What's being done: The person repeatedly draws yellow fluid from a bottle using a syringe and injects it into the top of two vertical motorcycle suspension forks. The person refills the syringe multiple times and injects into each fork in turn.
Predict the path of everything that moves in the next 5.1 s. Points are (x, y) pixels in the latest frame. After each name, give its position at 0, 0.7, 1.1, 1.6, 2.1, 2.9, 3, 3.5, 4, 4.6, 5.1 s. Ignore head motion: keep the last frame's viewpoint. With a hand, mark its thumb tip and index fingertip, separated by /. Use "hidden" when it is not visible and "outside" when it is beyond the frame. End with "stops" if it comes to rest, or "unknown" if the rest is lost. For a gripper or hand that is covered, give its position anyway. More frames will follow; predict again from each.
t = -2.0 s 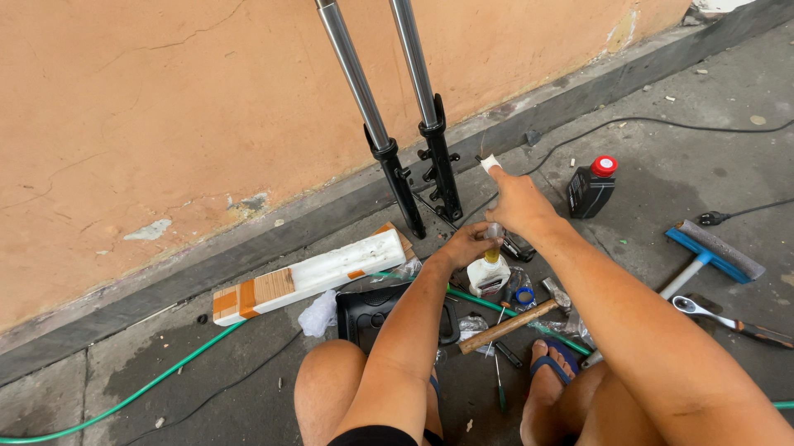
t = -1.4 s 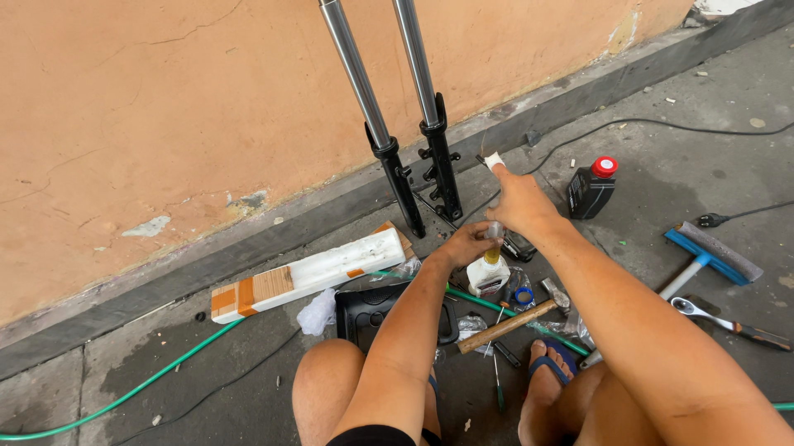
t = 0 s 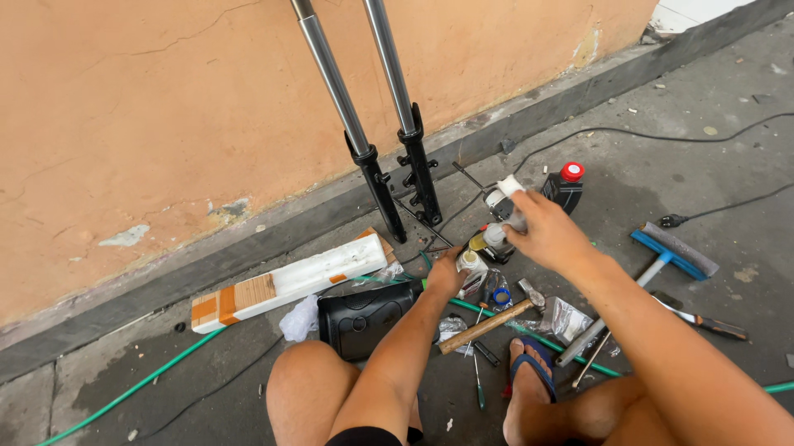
large clear syringe with tube: (496, 234) (542, 221) (562, 215) (603, 207) (589, 84) outside outside outside outside outside outside
black and chrome suspension fork: (354, 128) (354, 128) (354, 128) (354, 128) (354, 128) (356, 120) (355, 119) (365, 120) (371, 117) (380, 122) (375, 127)
left hand: (468, 271)/(460, 249) (464, 248)/(472, 238) (476, 248)/(479, 244) (484, 234)/(489, 228) (393, 94)/(380, 86) (320, 0)/outside outside (341, 2)/outside outside outside outside
right hand: (511, 229)/(512, 209) (573, 214)/(604, 211) (602, 205)/(628, 195) (663, 189)/(700, 179) (673, 69)/(679, 71) outside outside outside outside outside outside

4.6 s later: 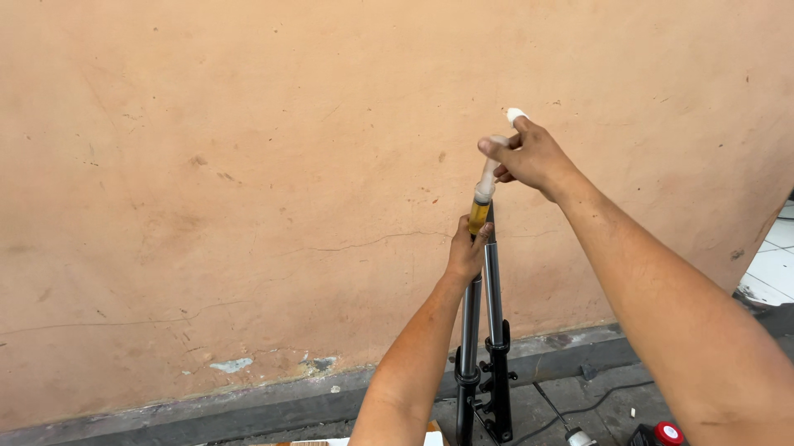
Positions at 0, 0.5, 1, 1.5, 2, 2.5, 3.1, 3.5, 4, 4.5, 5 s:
large clear syringe with tube: (485, 188) (477, 190) (479, 194) (480, 196) (478, 202) (474, 205) (472, 212) (474, 212) (474, 214) (469, 213) (465, 191)
left hand: (489, 221)/(481, 216) (488, 224)/(481, 225) (490, 226)/(482, 226) (490, 228)/(483, 229) (490, 230)/(483, 232) (489, 233)/(482, 232) (490, 233)/(482, 233) (489, 233)/(481, 235) (490, 233)/(481, 234) (486, 229)/(477, 236) (477, 228)/(463, 225)
right hand: (485, 141)/(505, 129) (485, 132)/(490, 165) (487, 143)/(489, 163) (485, 148)/(489, 163) (479, 157)/(482, 167) (479, 165)/(485, 162) (472, 177)/(487, 159) (477, 179)/(493, 151) (475, 186)/(496, 146) (464, 182)/(479, 179) (461, 186)/(484, 154)

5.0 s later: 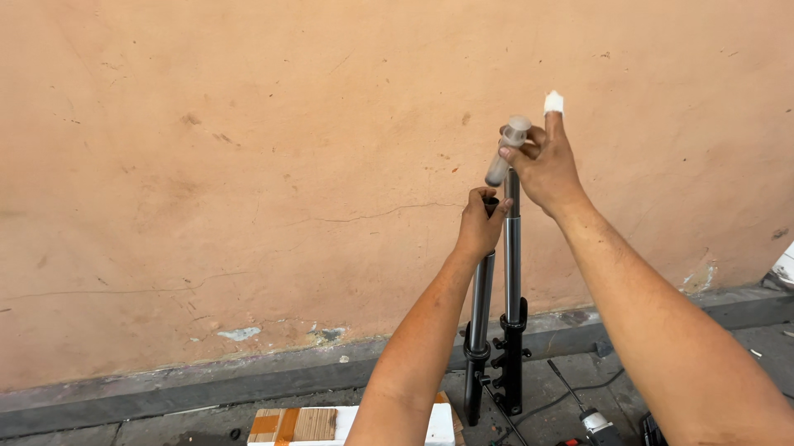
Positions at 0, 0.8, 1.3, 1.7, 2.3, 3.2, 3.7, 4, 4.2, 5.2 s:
large clear syringe with tube: (504, 156) (505, 141) (529, 138) (552, 141) (580, 171) outside outside outside outside outside
black and chrome suspension fork: (480, 321) (460, 304) (458, 301) (460, 300) (462, 300) (466, 325) stops
left hand: (509, 199)/(492, 194) (465, 218)/(450, 212) (462, 221)/(444, 214) (465, 224)/(442, 215) (469, 231)/(443, 219) outside/(543, 436) outside outside outside outside
right hand: (500, 150)/(530, 112) (507, 150)/(536, 112) (530, 143)/(562, 115) (557, 142)/(596, 127) (591, 168)/(644, 172) outside outside outside outside outside

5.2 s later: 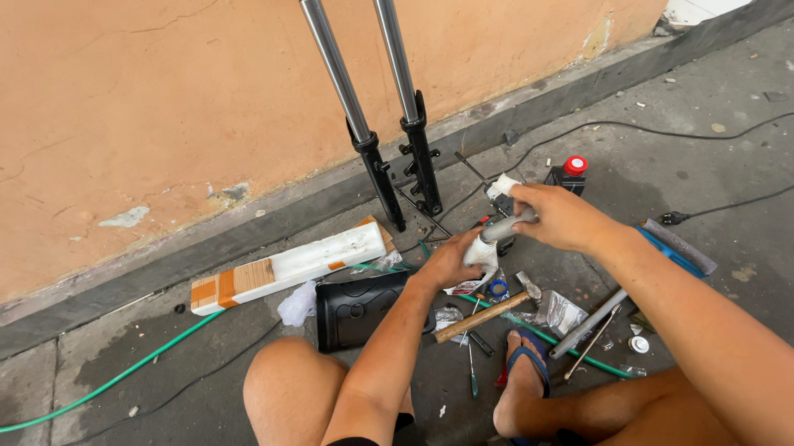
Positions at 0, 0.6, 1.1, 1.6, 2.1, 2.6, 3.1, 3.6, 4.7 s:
large clear syringe with tube: (504, 228) (510, 231) (506, 233) (488, 233) (487, 234) (486, 245) (475, 232) (474, 228) (477, 226)
left hand: (478, 269)/(484, 228) (479, 277)/(488, 235) (481, 279)/(490, 237) (476, 272)/(479, 237) (481, 264)/(484, 230) (479, 275)/(482, 245) (475, 263)/(470, 234) (481, 245)/(473, 231) (480, 247)/(476, 232)
right hand: (518, 227)/(517, 211) (526, 232)/(507, 190) (514, 226)/(509, 187) (488, 222)/(491, 202) (492, 240)/(494, 219) (490, 258)/(489, 231) (483, 229)/(478, 216) (477, 233)/(477, 219) (478, 220)/(475, 191)

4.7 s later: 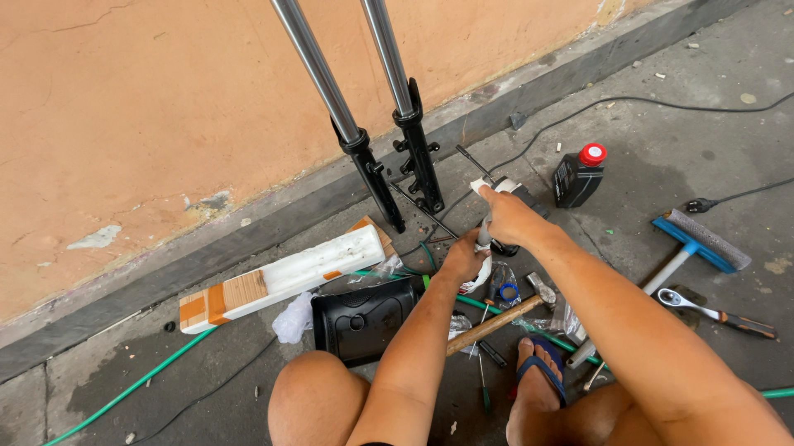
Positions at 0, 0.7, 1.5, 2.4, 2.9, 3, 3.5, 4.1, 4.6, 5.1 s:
large clear syringe with tube: (485, 232) (484, 233) (483, 234) (480, 240) (480, 244) (487, 241) (500, 201) (523, 204) (543, 203) (518, 187)
small white oil bottle: (479, 269) (479, 269) (480, 269) (479, 271) (475, 267) (475, 267) (461, 197) (444, 165) (436, 163) (445, 177)
left hand: (489, 252)/(483, 234) (488, 251)/(482, 234) (487, 251)/(481, 234) (487, 256)/(481, 239) (476, 276)/(466, 246) (476, 279)/(467, 250) (469, 214)/(466, 184) (445, 190)/(449, 156) (433, 191)/(451, 152) (443, 198)/(451, 161)
right hand: (487, 226)/(482, 191) (485, 229)/(480, 193) (486, 228)/(478, 198) (481, 238)/(474, 218) (499, 252)/(476, 229) (513, 242)/(478, 225) (535, 219)/(503, 187) (543, 229)/(547, 176) (571, 235)/(571, 190) (551, 205)/(563, 176)

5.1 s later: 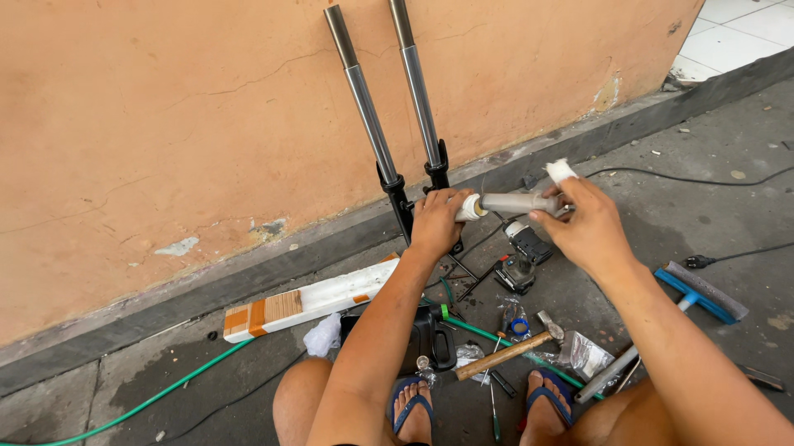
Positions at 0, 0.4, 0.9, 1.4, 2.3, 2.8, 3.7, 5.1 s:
small white oil bottle: (464, 207) (467, 214) (470, 222) (471, 227) (469, 225) (470, 228) (472, 236) (483, 240)
left hand: (462, 223)/(469, 194) (466, 228)/(472, 196) (467, 237)/(475, 206) (468, 242)/(475, 211) (464, 240)/(472, 207) (465, 242)/(474, 212) (467, 250)/(475, 217) (489, 253)/(487, 213)
right hand: (539, 216)/(546, 195) (533, 202)/(537, 180) (538, 201)/(545, 180) (536, 207)/(545, 176) (534, 201)/(544, 174) (535, 208)/(546, 176) (534, 216)/(549, 165) (533, 197)/(551, 156)

